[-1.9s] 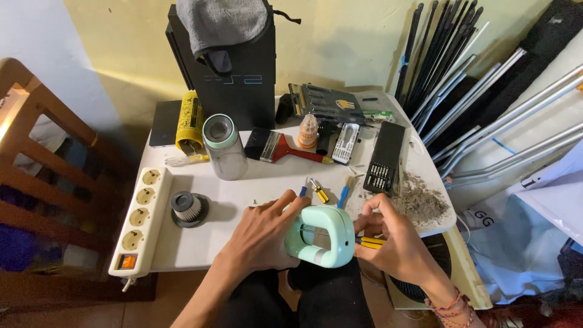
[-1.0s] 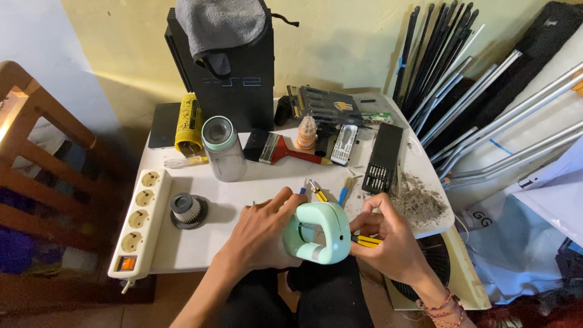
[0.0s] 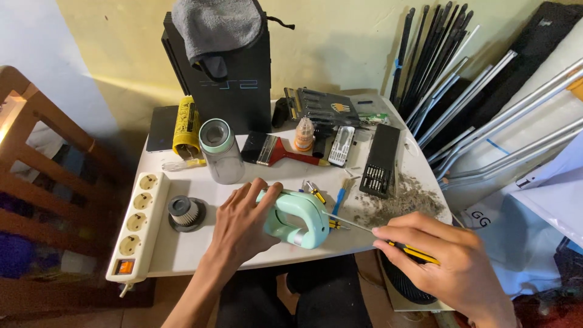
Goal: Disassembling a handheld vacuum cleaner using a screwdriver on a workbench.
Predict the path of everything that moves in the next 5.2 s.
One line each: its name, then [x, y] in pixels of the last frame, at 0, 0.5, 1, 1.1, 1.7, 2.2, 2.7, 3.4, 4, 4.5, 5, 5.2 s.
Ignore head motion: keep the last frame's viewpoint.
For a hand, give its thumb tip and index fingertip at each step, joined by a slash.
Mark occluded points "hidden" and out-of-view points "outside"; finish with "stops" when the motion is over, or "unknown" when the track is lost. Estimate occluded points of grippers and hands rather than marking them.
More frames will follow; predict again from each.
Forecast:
mint green handheld vacuum body: [295, 219] [301, 224] [302, 234] [302, 233] [293, 240] [300, 244] [304, 246] [308, 253] [315, 263] [311, 260] stops
long yellow-and-black screwdriver: [390, 241] [380, 239] [395, 240] [396, 238] [377, 268] [392, 251] [391, 258] [388, 265] [400, 268] [399, 262] [395, 257] [394, 256]
left hand: [282, 236]/[278, 189] [282, 240]/[287, 193] [294, 247]/[289, 199] [290, 246]/[289, 199] [280, 234]/[303, 217] [275, 239]/[294, 212] [272, 237]/[297, 215] [276, 257]/[311, 220] [291, 251]/[315, 227] [287, 282]/[314, 230] stops
right hand: [379, 247]/[379, 231] [388, 260]/[382, 245] [388, 249]/[382, 237] [388, 248]/[382, 237] [383, 276]/[381, 272] [386, 262]/[379, 253] [389, 268]/[383, 260] [386, 278]/[382, 270] [403, 281]/[393, 275] [400, 276]/[390, 264] [390, 273]/[381, 261] [389, 272]/[381, 263]

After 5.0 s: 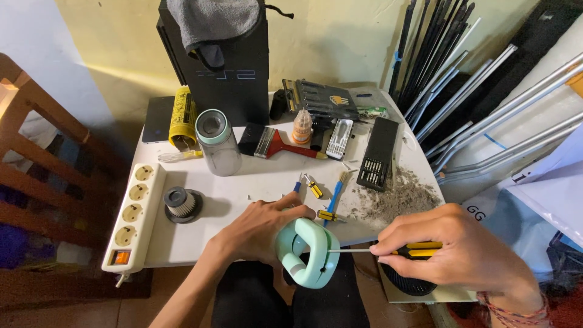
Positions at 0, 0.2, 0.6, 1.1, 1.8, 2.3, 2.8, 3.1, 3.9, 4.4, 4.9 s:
mint green handheld vacuum body: [306, 251] [306, 252] [306, 252] [306, 252] [316, 242] [308, 229] [291, 207] [288, 204] [289, 208] [281, 205] [283, 202]
long yellow-and-black screwdriver: [394, 250] [392, 250] [390, 251] [391, 250] [419, 236] [441, 229] [368, 243] [348, 250] [353, 254] [350, 263] [336, 256]
left hand: [286, 273]/[312, 221] [285, 274]/[312, 221] [285, 273]/[312, 222] [284, 273]/[312, 221] [282, 268]/[310, 211] [287, 269]/[299, 197] [307, 235]/[284, 175] [308, 228]/[285, 181] [308, 230]/[285, 184] [301, 222]/[281, 189] [309, 216]/[275, 180]
right hand: [388, 266]/[379, 254] [387, 265]/[379, 255] [386, 264]/[380, 253] [385, 263]/[378, 252] [424, 251]/[409, 239] [431, 240]/[412, 211] [351, 248]/[337, 222] [330, 253]/[315, 227] [338, 258]/[320, 232] [334, 264]/[320, 242] [332, 263]/[324, 241]

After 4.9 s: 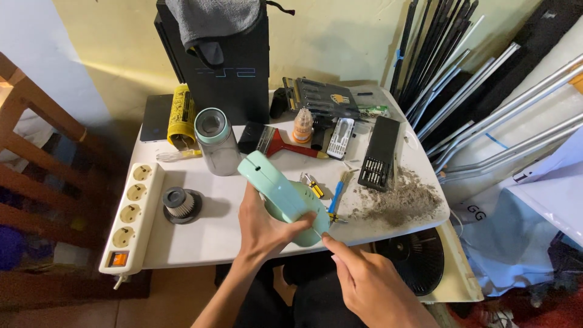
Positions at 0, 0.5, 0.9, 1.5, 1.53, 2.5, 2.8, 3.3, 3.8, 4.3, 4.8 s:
mint green handheld vacuum body: [285, 200] [286, 206] [294, 214] [294, 211] [294, 212] [293, 210] [287, 203] [287, 209] [288, 214] [293, 219] [290, 211]
long yellow-and-black screwdriver: [339, 255] [354, 257] [353, 261] [349, 268] [349, 268] [355, 270] [343, 282] [345, 267] [345, 274] [349, 273] [337, 275]
left hand: [311, 214]/[276, 178] [310, 223]/[283, 190] [313, 239]/[294, 193] [316, 236]/[295, 196] [316, 236]/[297, 198] [317, 231]/[297, 197] [317, 216]/[282, 184] [315, 226]/[282, 192] [301, 213]/[285, 200] [310, 226]/[291, 196] [311, 214]/[283, 192]
right hand: [335, 262]/[327, 240] [338, 255]/[324, 238] [340, 268]/[322, 254] [335, 272]/[324, 255] [336, 271]/[324, 254] [341, 275]/[327, 255] [325, 277]/[320, 252] [335, 266]/[328, 241] [333, 274]/[324, 249] [338, 274]/[325, 254] [323, 266]/[322, 247]

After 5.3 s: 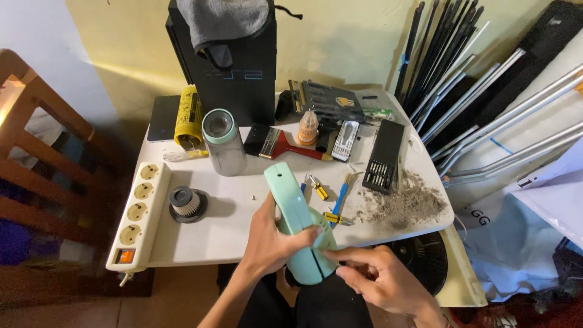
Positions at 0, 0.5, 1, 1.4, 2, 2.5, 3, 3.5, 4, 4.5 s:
mint green handheld vacuum body: [300, 222] [292, 209] [291, 208] [290, 208] [288, 212] [293, 227] [300, 223] [298, 212] [293, 209] [293, 209]
long yellow-and-black screwdriver: [353, 267] [342, 273] [337, 270] [336, 270] [336, 269] [348, 276] [353, 272] [344, 275] [332, 271] [332, 270]
left hand: [315, 231]/[297, 198] [315, 217]/[283, 194] [313, 215]/[281, 192] [310, 218]/[280, 190] [308, 221]/[278, 191] [305, 247]/[289, 202] [317, 242]/[299, 193] [317, 228]/[290, 196] [312, 220]/[287, 193] [307, 222]/[283, 194]
right hand: [341, 274]/[327, 255] [330, 259]/[327, 237] [324, 256]/[324, 233] [325, 257]/[324, 235] [323, 262]/[321, 240] [334, 277]/[322, 260] [340, 277]/[324, 260] [329, 264]/[326, 239] [323, 256]/[321, 234] [323, 257]/[320, 234]

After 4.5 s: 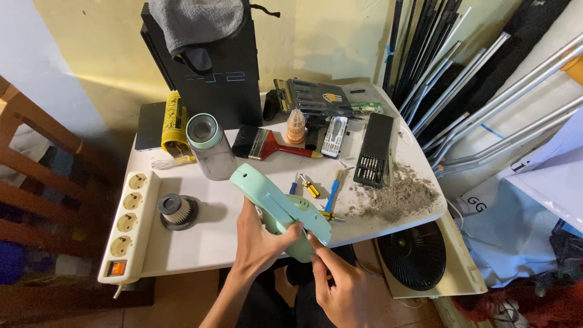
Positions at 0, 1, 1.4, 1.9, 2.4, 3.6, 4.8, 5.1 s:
mint green handheld vacuum body: [282, 210] [273, 209] [263, 207] [267, 207] [269, 205] [270, 201] [279, 204] [273, 201]
long yellow-and-black screwdriver: [325, 270] [320, 267] [340, 258] [336, 219] [350, 235] [351, 241] [344, 237] [353, 243]
stubby yellow-and-black screwdriver: [328, 216] [328, 216] [328, 216] [324, 215] [331, 218] [335, 231] [328, 228] [335, 232]
left hand: [297, 223]/[273, 195] [288, 220]/[261, 194] [280, 215]/[254, 193] [283, 215]/[257, 194] [286, 211]/[262, 192] [287, 205]/[262, 188] [303, 211]/[268, 184] [297, 205]/[264, 186]
right hand: [315, 257]/[312, 234] [306, 258]/[305, 238] [323, 251]/[323, 229] [318, 222]/[325, 209] [331, 224]/[327, 214] [332, 236]/[333, 222] [323, 234]/[324, 222] [331, 235]/[330, 223]

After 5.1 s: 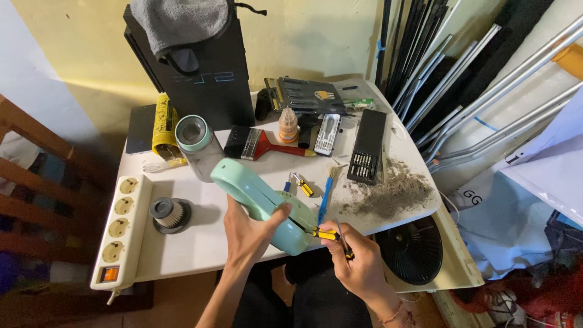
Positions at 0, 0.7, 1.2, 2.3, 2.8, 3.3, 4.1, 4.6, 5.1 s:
mint green handheld vacuum body: [264, 205] [265, 202] [269, 208] [273, 198] [276, 193] [283, 200] [285, 200] [288, 210] [283, 206]
long yellow-and-black screwdriver: [345, 244] [346, 240] [337, 219] [319, 186] [314, 180] [315, 186] [315, 201] stops
stubby yellow-and-black screwdriver: [326, 234] [322, 228] [324, 239] [316, 239] [314, 237] [317, 243] [318, 235] [308, 261] [323, 244]
left hand: [288, 207]/[256, 190] [291, 209]/[252, 183] [292, 214]/[259, 188] [292, 204]/[257, 180] [292, 198]/[275, 177] [293, 215]/[283, 182] [290, 215]/[285, 184] [285, 229]/[291, 189] [291, 220]/[285, 191]
right hand: [323, 237]/[322, 225] [321, 234]/[324, 220] [333, 222]/[321, 206] [329, 192]/[315, 178] [331, 183]/[311, 171] [333, 194]/[315, 181] [337, 205]/[322, 198] [334, 202]/[319, 193] [331, 211]/[331, 206]

